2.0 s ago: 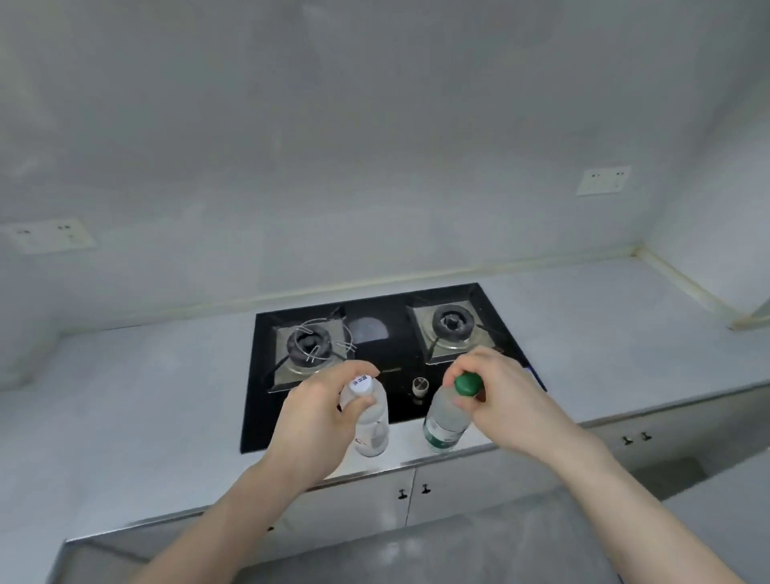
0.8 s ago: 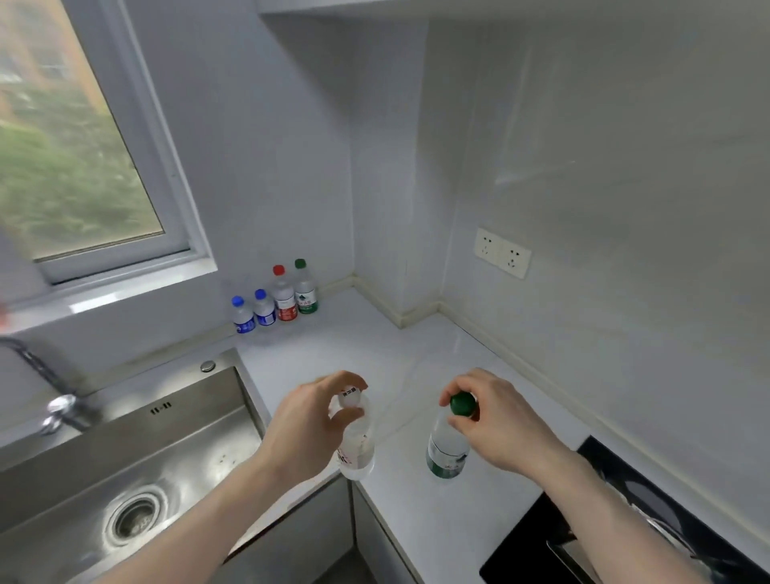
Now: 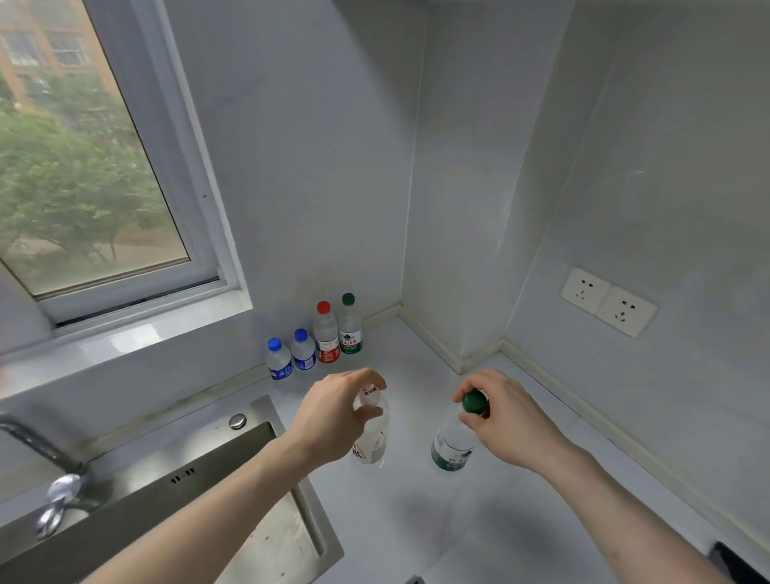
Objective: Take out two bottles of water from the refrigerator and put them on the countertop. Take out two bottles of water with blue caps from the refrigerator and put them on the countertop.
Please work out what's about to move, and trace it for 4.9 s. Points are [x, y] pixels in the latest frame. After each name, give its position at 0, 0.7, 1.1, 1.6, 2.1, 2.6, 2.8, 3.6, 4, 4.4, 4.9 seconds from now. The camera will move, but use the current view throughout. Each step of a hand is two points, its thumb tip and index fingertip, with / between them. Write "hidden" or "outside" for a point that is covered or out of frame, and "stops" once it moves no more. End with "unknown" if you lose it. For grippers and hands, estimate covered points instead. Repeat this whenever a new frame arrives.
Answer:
white-capped water bottle with white label: [372, 430] [381, 355] [384, 324] [372, 311] [373, 306] [371, 307] [370, 306] [367, 307] [367, 307] [367, 307] hidden
green-capped water bottle with green and white label: [457, 435] [444, 393] [446, 373] [435, 355] [416, 332] [393, 322] [388, 320] [387, 314] stops
left hand: [381, 404]/[383, 380] [383, 332]/[388, 319] [382, 306]/[391, 297] [364, 293]/[372, 286] [363, 290]/[370, 289] [360, 287]/[370, 288] [361, 285]/[367, 287] [350, 329]/[356, 314] [369, 384]/[373, 362] [405, 453]/[420, 428] outside
right hand: [461, 412]/[456, 404] [442, 355]/[435, 347] [446, 335]/[439, 326] [435, 316]/[426, 308] [418, 295]/[408, 292] [399, 288]/[389, 285] [391, 284]/[383, 281] [405, 338]/[402, 315] [423, 388]/[421, 359] [481, 491]/[485, 445] outside

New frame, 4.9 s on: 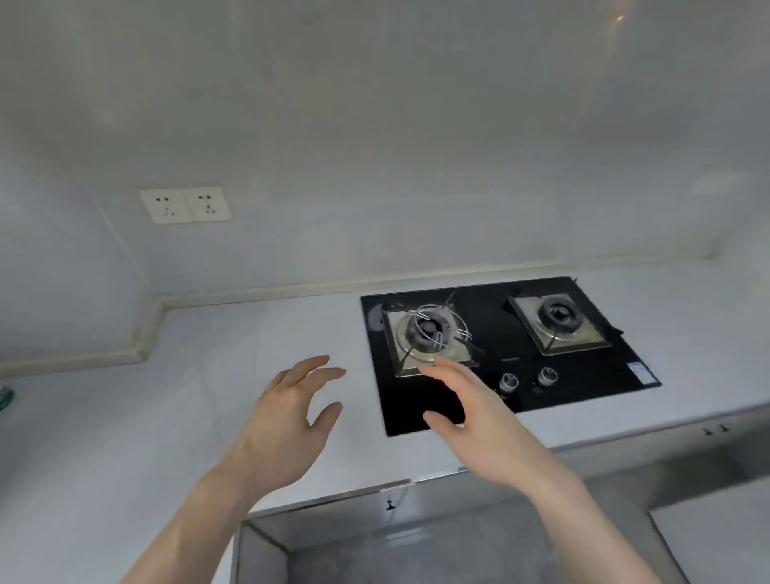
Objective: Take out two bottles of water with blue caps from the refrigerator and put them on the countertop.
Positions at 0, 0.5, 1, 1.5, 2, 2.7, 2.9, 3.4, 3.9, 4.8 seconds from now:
left hand: [335, 401]/[344, 368] [706, 440]/[721, 409] outside outside outside outside outside outside outside outside
right hand: [427, 409]/[419, 365] outside outside outside outside outside outside outside outside outside

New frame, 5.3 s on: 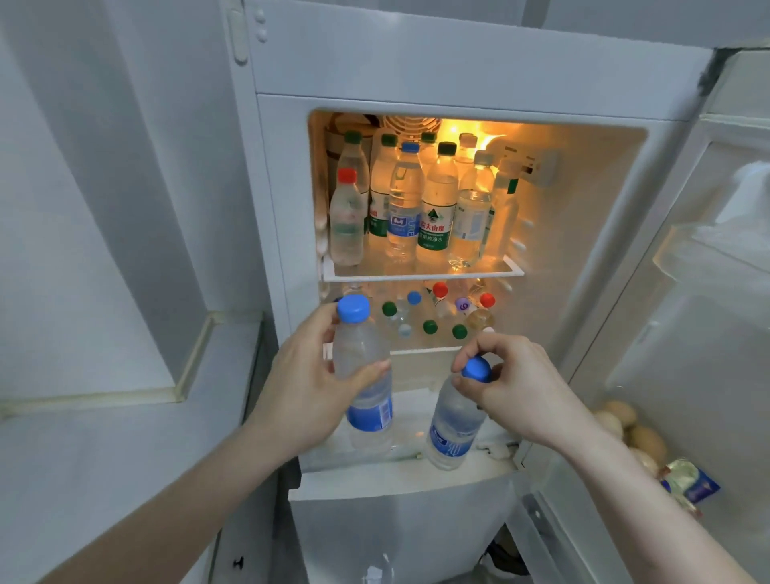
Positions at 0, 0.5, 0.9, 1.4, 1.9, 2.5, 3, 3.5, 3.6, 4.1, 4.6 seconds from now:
blue-capped water bottle with dark blue label: [457, 417] [373, 492] outside outside hidden hidden hidden hidden hidden hidden hidden
blue-capped water bottle with light blue label: [363, 371] [283, 551] outside outside hidden hidden hidden hidden hidden hidden hidden
left hand: [386, 361]/[369, 314] [308, 541]/[269, 497] outside unknown
right hand: [457, 378]/[454, 371] [369, 455]/[365, 454] outside outside unknown

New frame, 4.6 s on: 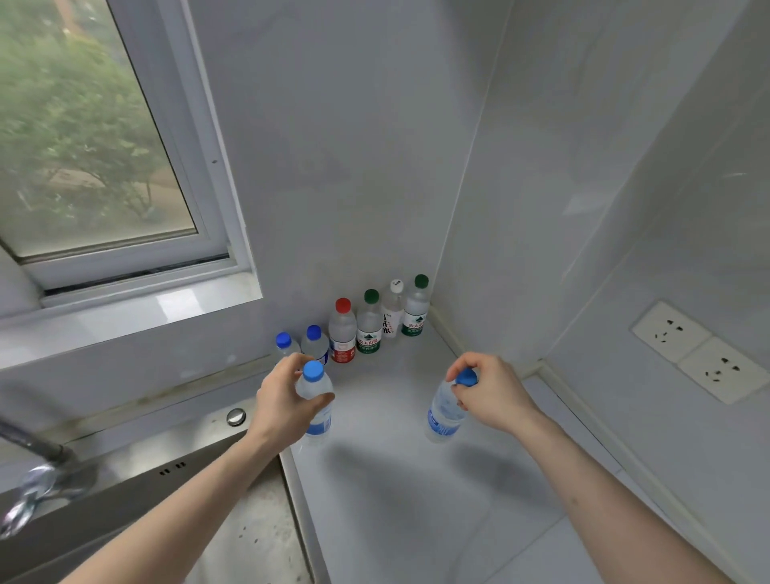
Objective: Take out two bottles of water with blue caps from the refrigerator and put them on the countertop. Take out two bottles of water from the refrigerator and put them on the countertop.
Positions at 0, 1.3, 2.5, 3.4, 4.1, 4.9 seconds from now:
blue-capped water bottle with dark blue label: [449, 407] [321, 361] [323, 363] [323, 363] hidden hidden
blue-capped water bottle with light blue label: [315, 402] [296, 376] [292, 374] [292, 374] hidden hidden
left hand: [333, 396]/[317, 370] [295, 346]/[289, 331] [277, 433]/[285, 400] outside unknown
right hand: [465, 387]/[450, 384] [330, 335]/[308, 331] [337, 423]/[337, 377] outside unknown

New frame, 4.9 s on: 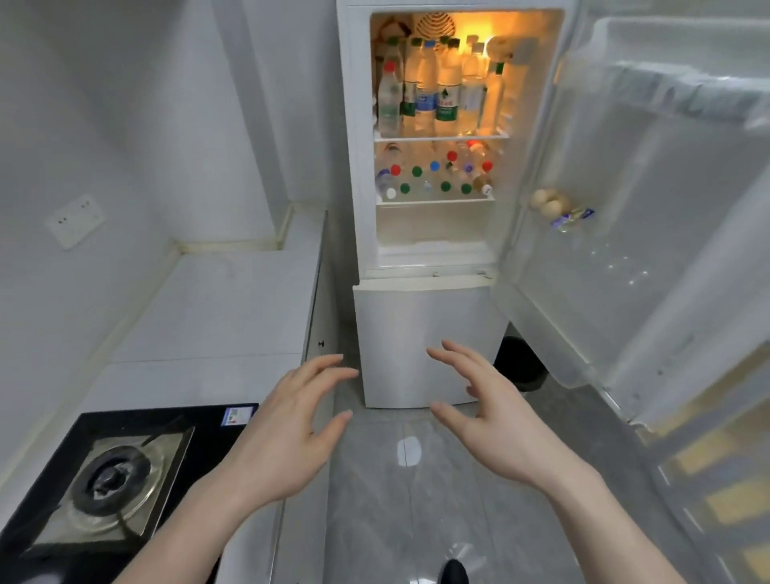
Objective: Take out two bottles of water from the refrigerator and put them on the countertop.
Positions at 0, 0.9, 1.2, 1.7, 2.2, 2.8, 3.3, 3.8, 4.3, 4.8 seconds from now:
red-capped clear bottle without label: [389, 101] [389, 101] [389, 101] [389, 101] [389, 101] [389, 102] [390, 103] [399, 105] [374, 142] [290, 303]
blue-capped ribbed water bottle with blue label: [426, 89] [426, 89] [426, 89] [426, 89] [426, 89] [426, 86] [422, 87] [425, 92] [411, 116] [328, 239]
left hand: [347, 411]/[358, 372] [441, 225]/[447, 203] [419, 173]/[427, 153] [416, 117]/[418, 87] [404, 91]/[398, 54] [391, 94]/[392, 67] [393, 85]/[392, 65] [402, 83]/[400, 71] [373, 114]/[372, 95] [284, 273]/[268, 251]
right hand: [435, 401]/[428, 346] [499, 238]/[499, 205] [464, 184]/[466, 154] [439, 106]/[441, 80] [430, 82]/[437, 46] [420, 66]/[429, 40] [416, 66]/[423, 54] [416, 73]/[424, 62] [402, 92]/[408, 69] [315, 224]/[310, 206]

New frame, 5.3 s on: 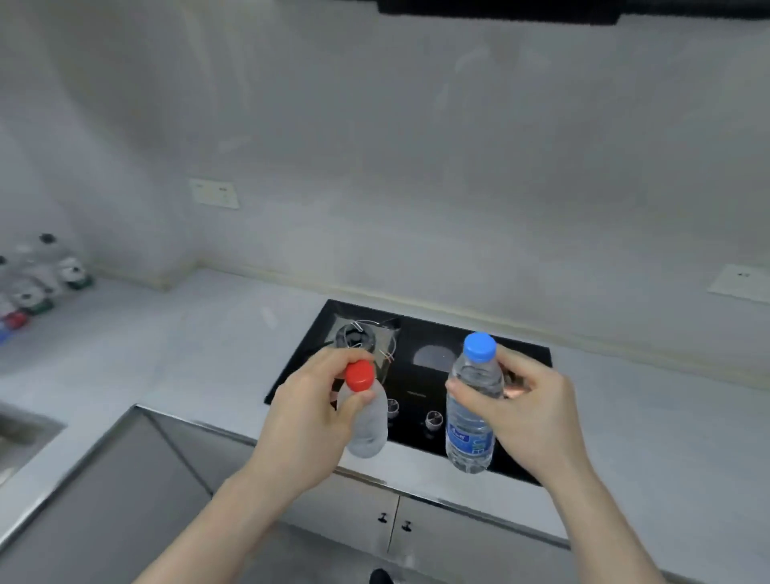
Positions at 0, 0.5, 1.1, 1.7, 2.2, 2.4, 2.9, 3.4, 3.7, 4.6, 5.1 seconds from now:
red-capped clear bottle without label: [365, 412] [201, 364] [131, 321] [42, 303] outside [2, 301] outside [1, 304] [1, 304] outside outside
blue-capped ribbed water bottle with blue label: [474, 406] [299, 336] [213, 282] [118, 271] [57, 271] [58, 272] [53, 268] [34, 274] [26, 286] [11, 285] [11, 285]
left hand: [367, 389]/[373, 357] [199, 339]/[197, 314] [122, 306]/[113, 284] [39, 292]/[27, 275] [2, 291]/outside [4, 290]/outside outside outside outside outside outside
right hand: [450, 390]/[465, 353] [283, 324]/[285, 305] [197, 272]/[194, 257] [95, 260]/[96, 247] [40, 265]/[38, 247] [39, 265]/[41, 251] [32, 261]/[38, 250] [14, 268]/[11, 258] [6, 274]/[10, 270] [21, 295]/[15, 279] [25, 308]/[22, 289]

